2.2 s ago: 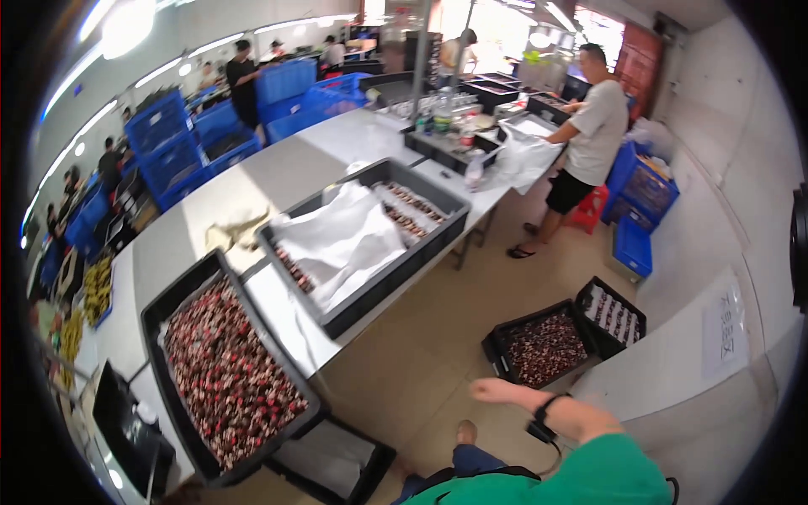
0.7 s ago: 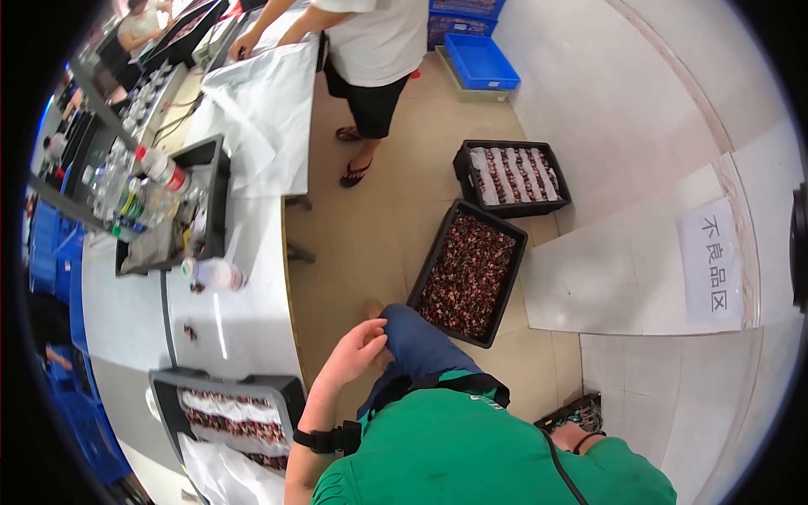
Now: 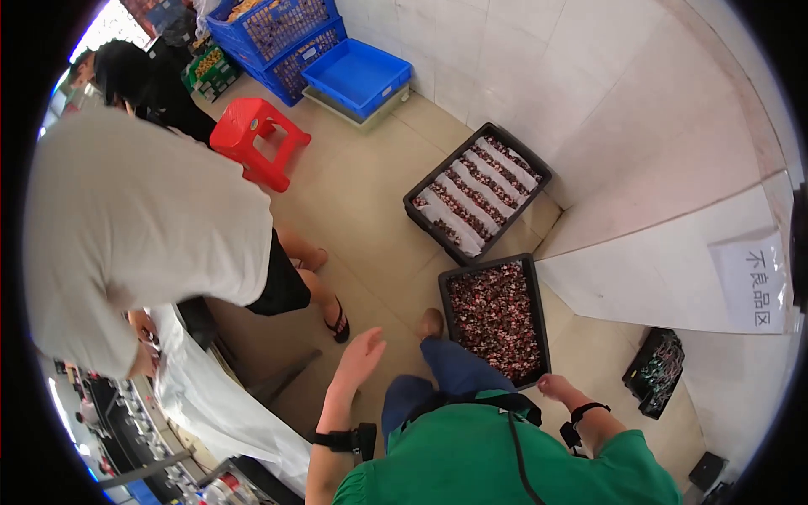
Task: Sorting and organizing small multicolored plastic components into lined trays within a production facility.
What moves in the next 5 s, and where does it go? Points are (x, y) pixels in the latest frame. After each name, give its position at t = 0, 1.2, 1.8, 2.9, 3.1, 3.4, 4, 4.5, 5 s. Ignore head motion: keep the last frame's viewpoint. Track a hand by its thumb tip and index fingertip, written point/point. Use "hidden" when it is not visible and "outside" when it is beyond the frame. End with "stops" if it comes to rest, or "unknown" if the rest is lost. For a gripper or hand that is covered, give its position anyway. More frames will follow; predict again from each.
black tray with paper-lined rows of figurines: (477, 193) (477, 193) (477, 193) (477, 193) (477, 193) (485, 203) (472, 200) (453, 197) (502, 178)
handful of brown and red figurines: hidden hidden hidden hidden hidden (466, 299) (457, 303) (452, 311) (498, 176)
left hand: (384, 346)/(379, 330) (426, 136)/(432, 143) (410, 184)/(417, 192) (437, 152)/(428, 138) (456, 136)/(447, 129) (461, 143)/(456, 141) (453, 144)/(448, 141) (431, 147)/(426, 147) (495, 174)/(489, 188)
right hand: (537, 388)/(538, 386) (406, 292)/(403, 296) (445, 291)/(452, 299) (468, 295)/(475, 302) (466, 292)/(474, 299) (464, 295)/(469, 302) (462, 298)/(459, 304) (461, 310)/(455, 314) (494, 174)/(501, 176)

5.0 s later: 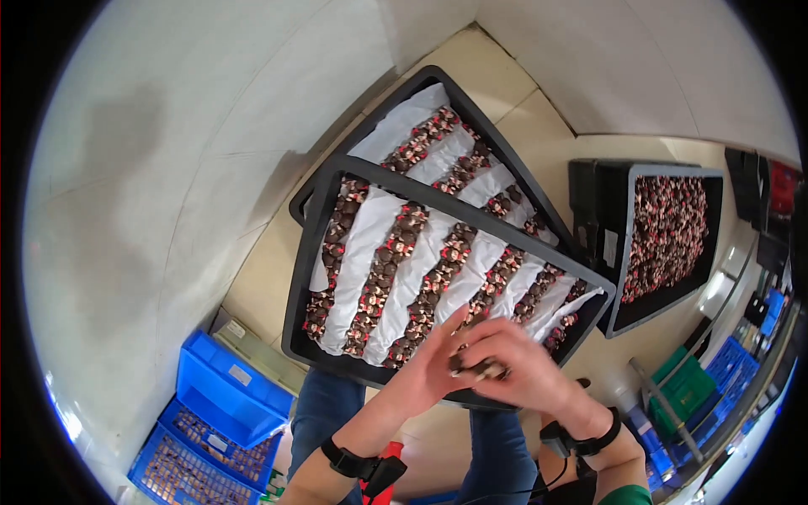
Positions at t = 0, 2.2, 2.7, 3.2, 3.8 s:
handful of brown and red figurines: (477, 366) (452, 357) (445, 335) (439, 340) (450, 346)
left hand: (448, 340)/(470, 321) (445, 326)/(460, 328) (428, 304)/(452, 306) (414, 309)/(443, 310) (424, 315)/(450, 315)
right hand: (473, 379)/(477, 359) (447, 368)/(458, 345) (460, 353)/(465, 336) (452, 359)/(458, 336) (491, 356)/(479, 333)

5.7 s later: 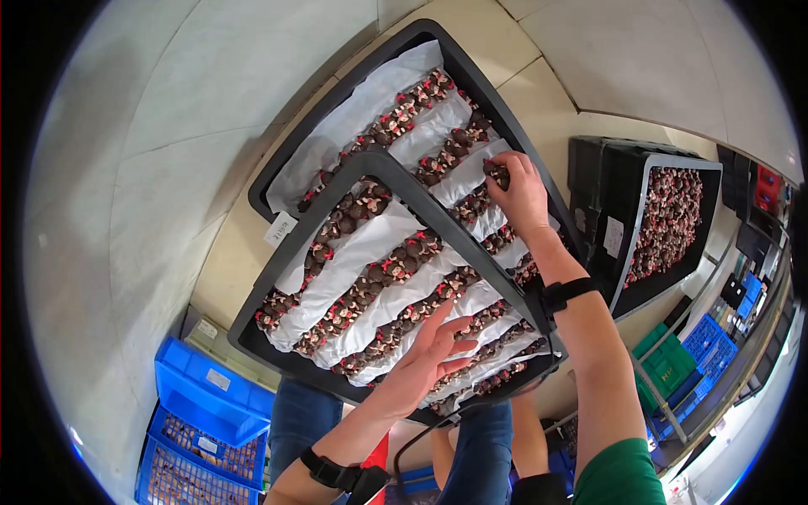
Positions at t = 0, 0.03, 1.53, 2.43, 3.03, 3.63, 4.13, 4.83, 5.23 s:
handful of brown and red figurines: (497, 173) (497, 172) (426, 81) (429, 73) (409, 84) (390, 87) (391, 88) (382, 88) (376, 90)
left hand: (443, 334)/(448, 303) (443, 334)/(448, 303) (416, 317)/(427, 286) (417, 314)/(430, 284) unknown
right hand: (493, 182)/(499, 163) (494, 179)/(498, 161) (427, 88)/(431, 74) (418, 79)/(430, 68) (396, 107)/(410, 83) (381, 116)/(374, 115) (385, 113)/(379, 112) (380, 126)/(378, 119) (393, 120)/(389, 115)

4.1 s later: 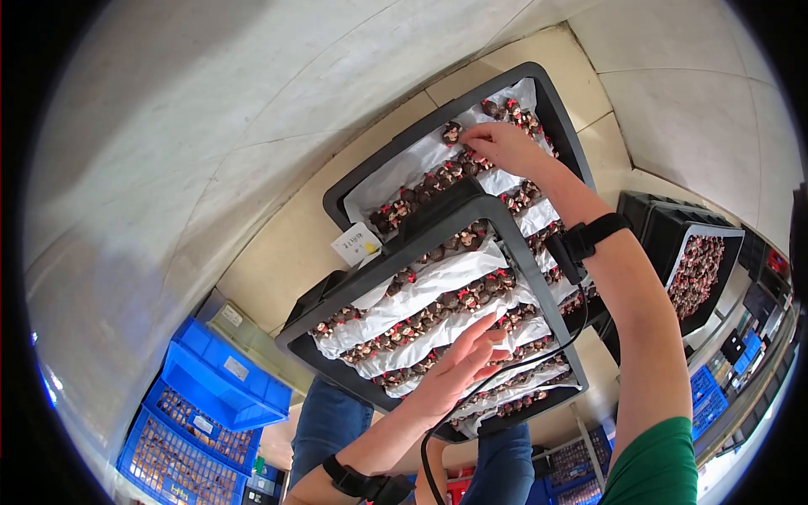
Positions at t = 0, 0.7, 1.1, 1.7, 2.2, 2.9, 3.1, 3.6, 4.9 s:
black tray with paper-lined rows of figurines: (436, 319) (436, 319) (436, 319) (436, 319) (459, 327) (471, 339) (471, 344) (476, 349) (501, 373)
right hand: (472, 145)/(463, 142) (468, 159)/(463, 149) (478, 154)/(471, 146) (585, 333)/(587, 322) (534, 403)/(522, 393) (540, 389)/(531, 374) (544, 389)/(534, 374) (540, 393)/(526, 376) (555, 460)/(545, 452)

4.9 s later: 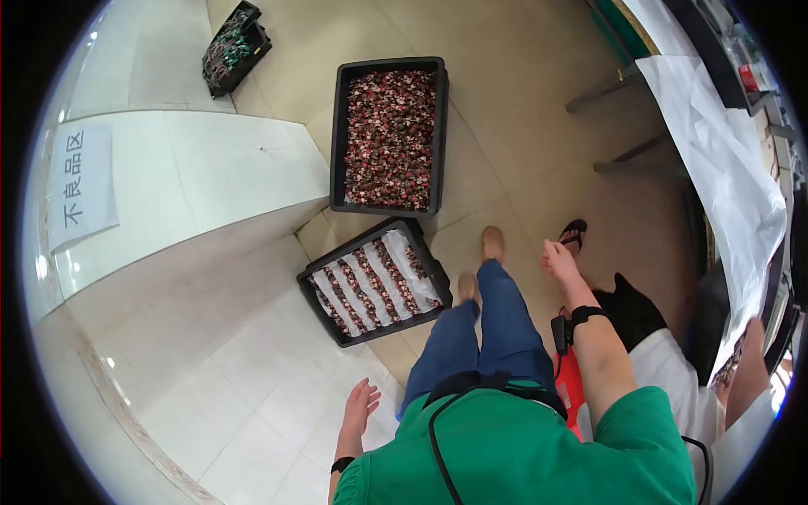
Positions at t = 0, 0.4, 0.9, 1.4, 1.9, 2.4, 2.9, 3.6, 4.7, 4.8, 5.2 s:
left hand: (366, 387)/(366, 380) (376, 346)/(377, 339) (374, 355)/(374, 349) (371, 412)/(376, 404) (381, 347)/(381, 341) (371, 284)/(373, 283) (369, 28)/(367, 30) outside unknown
right hand: (546, 242)/(543, 248) (552, 263)/(551, 269) (537, 268)/(535, 272) (552, 184)/(553, 192) (546, 181)/(552, 188) (528, 86)/(531, 90) (578, 5)/(573, 12) outside unknown

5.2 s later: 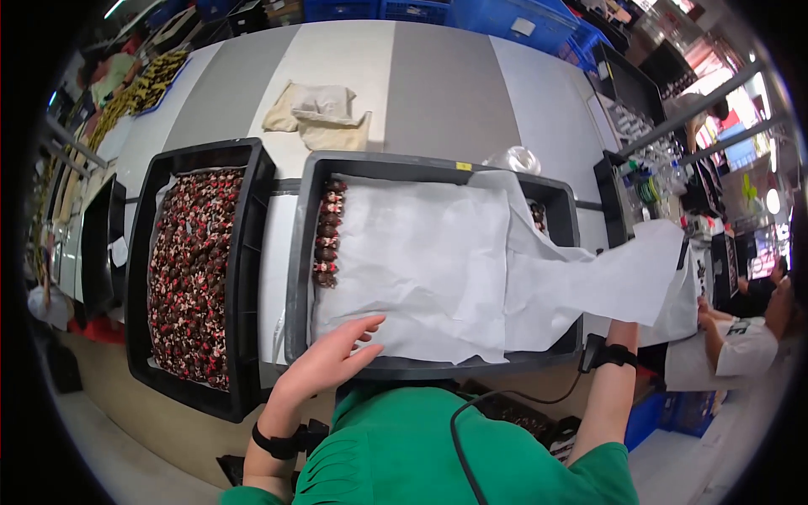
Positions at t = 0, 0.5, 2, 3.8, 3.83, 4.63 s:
white paper liner sheet: (585, 278) (543, 331) (522, 282) stops
bunch of small brown and red figurines: hidden hidden hidden (225, 335) (228, 335) (249, 326)
left hand: (379, 351)/(381, 317) (362, 365)/(364, 330) (219, 319)/(214, 303) (205, 312)/(227, 310) (208, 314)/(229, 310) (251, 331)/(254, 315)
right hand: (647, 252)/(644, 239) (647, 339)/(657, 294) (244, 279)/(236, 264) (332, 298)/(339, 287) (332, 299)/(339, 286) (340, 302)/(344, 283)

